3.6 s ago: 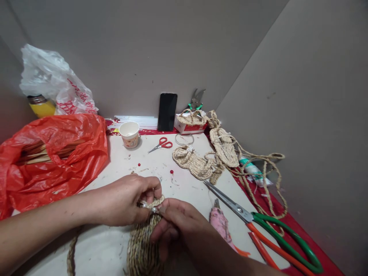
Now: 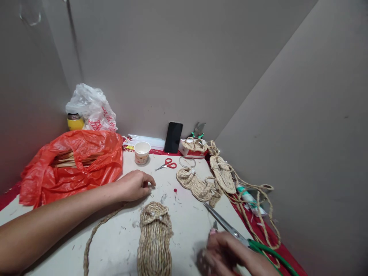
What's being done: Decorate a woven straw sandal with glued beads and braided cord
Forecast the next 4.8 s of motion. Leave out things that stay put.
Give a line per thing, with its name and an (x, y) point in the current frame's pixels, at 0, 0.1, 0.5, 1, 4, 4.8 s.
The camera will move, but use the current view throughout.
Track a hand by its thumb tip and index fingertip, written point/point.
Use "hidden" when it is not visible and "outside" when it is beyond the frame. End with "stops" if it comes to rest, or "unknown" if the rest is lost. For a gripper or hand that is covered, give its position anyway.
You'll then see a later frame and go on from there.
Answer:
red bead: (175, 190) (175, 190) (176, 195) (177, 204) hidden (179, 239)
left hand: (150, 191)/(155, 188) (151, 190)/(155, 186) (152, 171)/(149, 179) (163, 184)/(162, 192) (160, 201)/(152, 211) (161, 201)/(153, 211)

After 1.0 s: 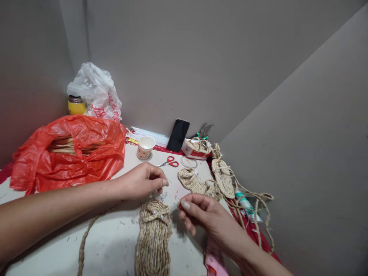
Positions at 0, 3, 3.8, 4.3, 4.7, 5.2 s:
pink hot glue gun: (214, 259) hidden hidden (208, 250) (212, 237) (212, 237)
red bead: (180, 205) hidden (180, 241) (180, 241) (172, 233) (162, 222)
left hand: (168, 184)/(166, 192) (163, 201)/(154, 210) stops

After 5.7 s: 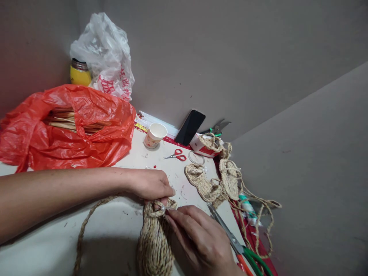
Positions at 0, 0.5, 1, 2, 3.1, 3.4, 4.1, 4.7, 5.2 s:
woven straw sandal with beaded strap: (156, 240) (158, 239) (160, 241) (163, 243) (166, 245) stops
red bead: (171, 218) (169, 216) (168, 214) hidden (169, 211) (168, 212) (164, 214) (166, 215) (167, 213)
left hand: (173, 195)/(164, 205) (177, 194)/(165, 206) (170, 201)/(163, 205) (174, 218)/(166, 214) (186, 208)/(169, 210) (193, 182)/(181, 184) (155, 218)/(148, 227) (159, 220)/(157, 224) (152, 221)/(165, 219)
right hand: (173, 221)/(165, 213) (172, 223)/(165, 213) (194, 222)/(190, 218) (174, 217)/(166, 221) (180, 219)/(175, 217) (185, 214)/(174, 202) (178, 218)/(174, 225) (179, 222)/(168, 219) (179, 226)/(169, 216)

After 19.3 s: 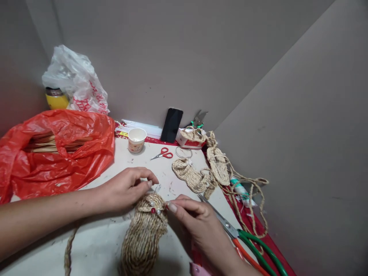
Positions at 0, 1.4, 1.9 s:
small red bead: (166, 206) hidden (158, 207)
left hand: (152, 185)/(158, 188) (151, 208)/(138, 221) (148, 214)/(144, 225)
right hand: (168, 204)/(167, 215) (164, 215)/(154, 205) (167, 206)/(162, 206)

